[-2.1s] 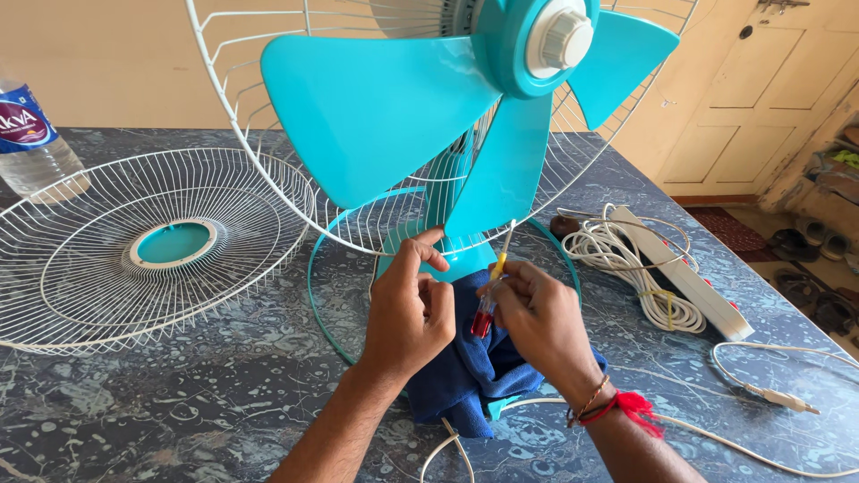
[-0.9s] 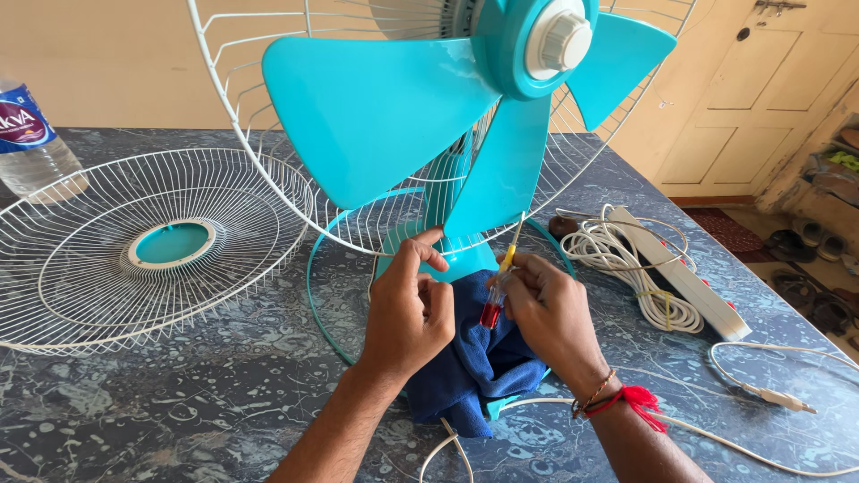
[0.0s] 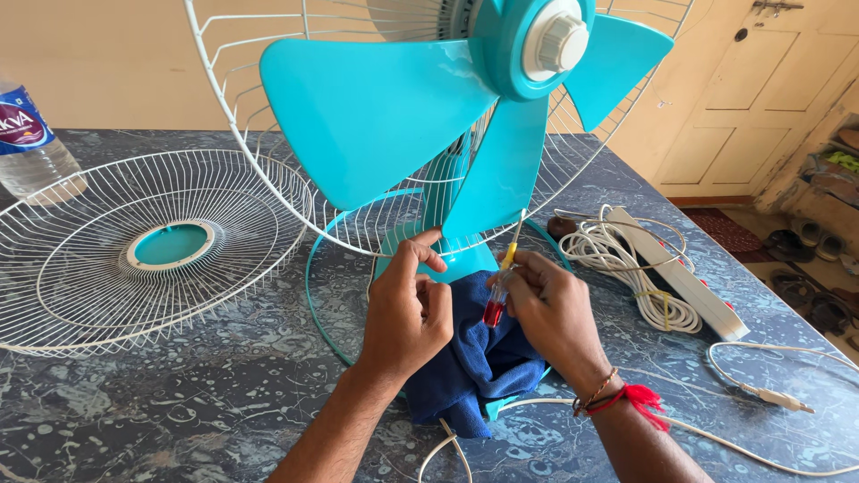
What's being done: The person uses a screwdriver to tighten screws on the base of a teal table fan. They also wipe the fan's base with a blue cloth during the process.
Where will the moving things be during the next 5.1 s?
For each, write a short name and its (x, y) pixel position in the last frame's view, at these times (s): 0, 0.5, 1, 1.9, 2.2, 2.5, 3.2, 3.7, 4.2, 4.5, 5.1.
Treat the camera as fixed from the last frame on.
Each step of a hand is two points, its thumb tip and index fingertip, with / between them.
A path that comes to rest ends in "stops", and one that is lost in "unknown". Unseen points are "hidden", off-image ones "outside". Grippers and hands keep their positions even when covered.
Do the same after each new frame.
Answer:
small screwdriver with red and yellow handle: (506, 268) (506, 269) (507, 270) (500, 264) (500, 260) (501, 256) (502, 252) (491, 265) (489, 260) (490, 256) (512, 241)
right hand: (511, 274)/(503, 263) (506, 276)/(500, 261) (511, 274)/(506, 260) (502, 275)/(501, 255) (503, 273)/(500, 248) (503, 269)/(502, 246) (503, 266)/(502, 243) (492, 277)/(490, 254) (491, 275)/(489, 249) (491, 270)/(490, 245) (511, 256)/(512, 237)

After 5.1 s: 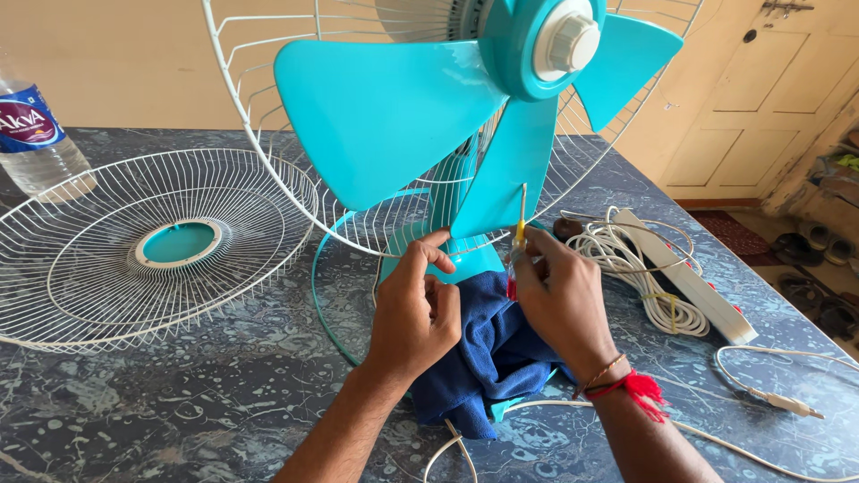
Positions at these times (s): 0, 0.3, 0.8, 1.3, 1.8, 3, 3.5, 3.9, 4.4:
small screwdriver with red and yellow handle: (518, 243) (526, 243) (533, 242) (535, 249) (535, 252) (540, 232) (533, 256) (536, 253) (541, 252)
right hand: (517, 257)/(518, 238) (526, 257)/(527, 235) (535, 256)/(537, 233) (536, 259)/(537, 237) (536, 260)/(537, 239) (541, 245)/(540, 227) (532, 264)/(533, 243) (532, 266)/(534, 247) (538, 265)/(541, 249)

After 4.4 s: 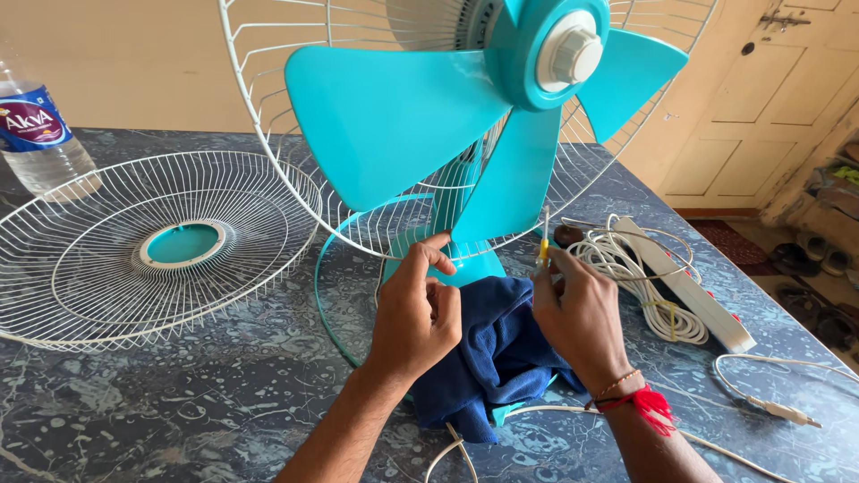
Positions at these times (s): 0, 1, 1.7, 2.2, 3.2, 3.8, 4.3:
small screwdriver with red and yellow handle: (544, 258) (539, 261) (534, 270) (530, 272) (515, 278) stops
right hand: (541, 270)/(543, 254) (535, 272)/(535, 255) (534, 277)/(535, 258) (531, 278)/(532, 261) (516, 288)/(514, 271) (513, 290)/(511, 276) (513, 289)/(511, 277)

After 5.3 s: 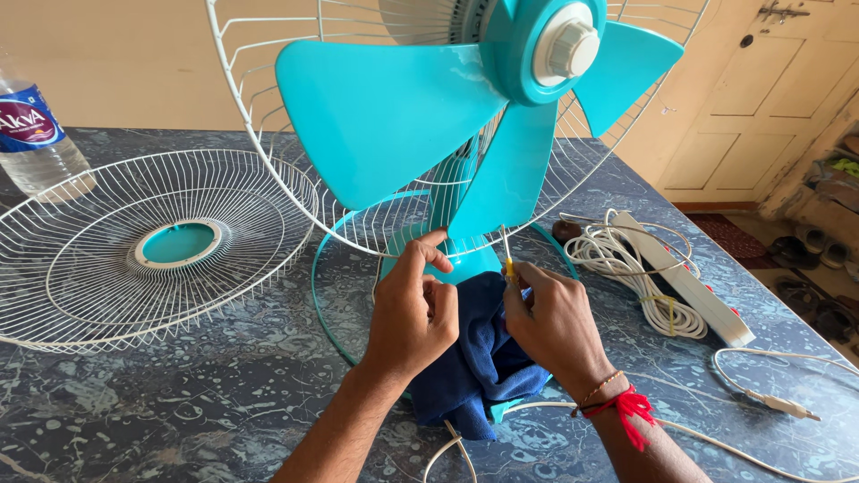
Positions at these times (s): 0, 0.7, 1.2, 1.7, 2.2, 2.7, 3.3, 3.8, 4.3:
small screwdriver with red and yellow handle: (510, 275) (512, 266) (503, 261) (498, 263) (496, 265) (478, 285) stops
right hand: (511, 285)/(508, 269) (513, 275)/(511, 256) (505, 266)/(504, 253) (499, 268)/(497, 248) (495, 276)/(494, 258) (479, 294)/(478, 288) stops

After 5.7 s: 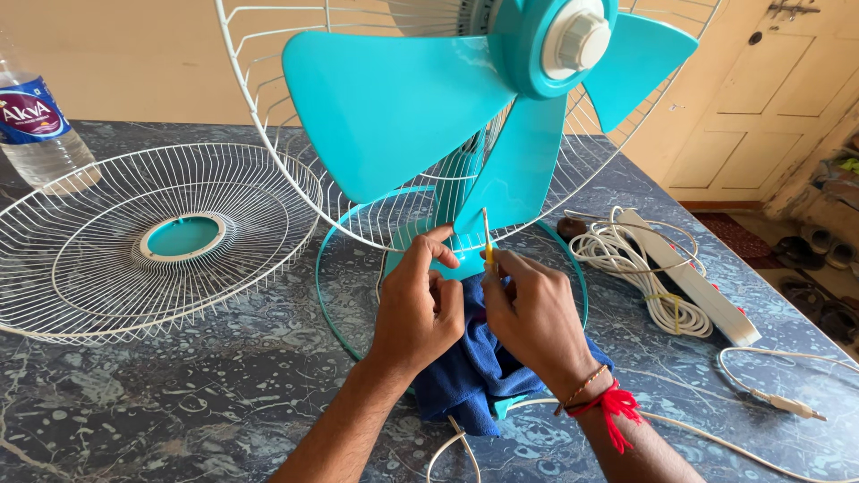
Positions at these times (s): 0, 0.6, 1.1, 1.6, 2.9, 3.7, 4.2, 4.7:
small screwdriver with red and yellow handle: (490, 262) (482, 270) (480, 265) (478, 267) (469, 281) (466, 277) (474, 276) (521, 260)
right hand: (487, 276)/(489, 263) (481, 280)/(481, 264) (478, 277)/(478, 264) (476, 283)/(474, 269) (470, 297)/(466, 284) (468, 292)/(467, 285) (474, 290)/(472, 276) (519, 274)/(521, 255)

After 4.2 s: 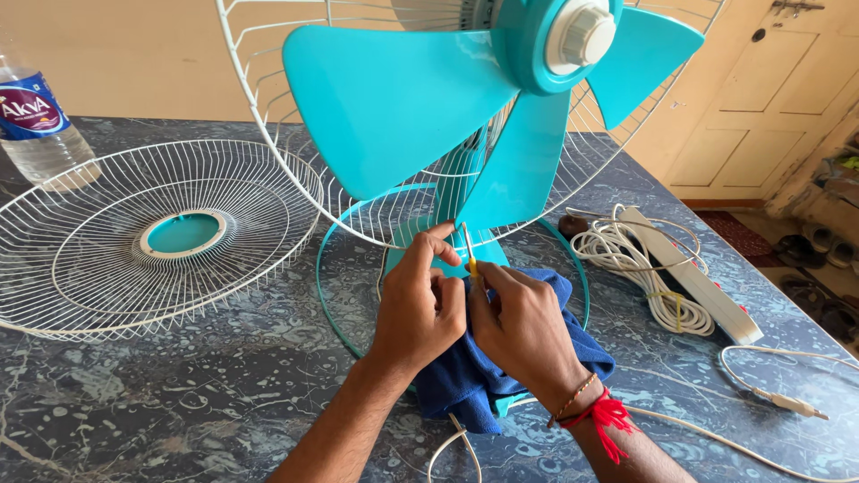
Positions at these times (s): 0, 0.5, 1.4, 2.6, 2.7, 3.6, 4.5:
small screwdriver with red and yellow handle: (475, 274) (522, 258) (519, 249) (532, 227) (528, 237) hidden hidden
blue cloth: (475, 365) (475, 365) (475, 365) (475, 365) (475, 365) (475, 365) (567, 152)
left hand: (447, 276)/(449, 261) (446, 278)/(450, 264) (447, 278)/(449, 264) (448, 283)/(451, 267) (447, 281)/(450, 266) (444, 278)/(448, 266) (447, 280)/(456, 230)
right hand: (475, 288)/(473, 273) (520, 272)/(522, 253) (518, 260)/(519, 240) (528, 245)/(527, 228) (527, 247)/(526, 230) (552, 286)/(574, 261) (559, 185)/(576, 143)

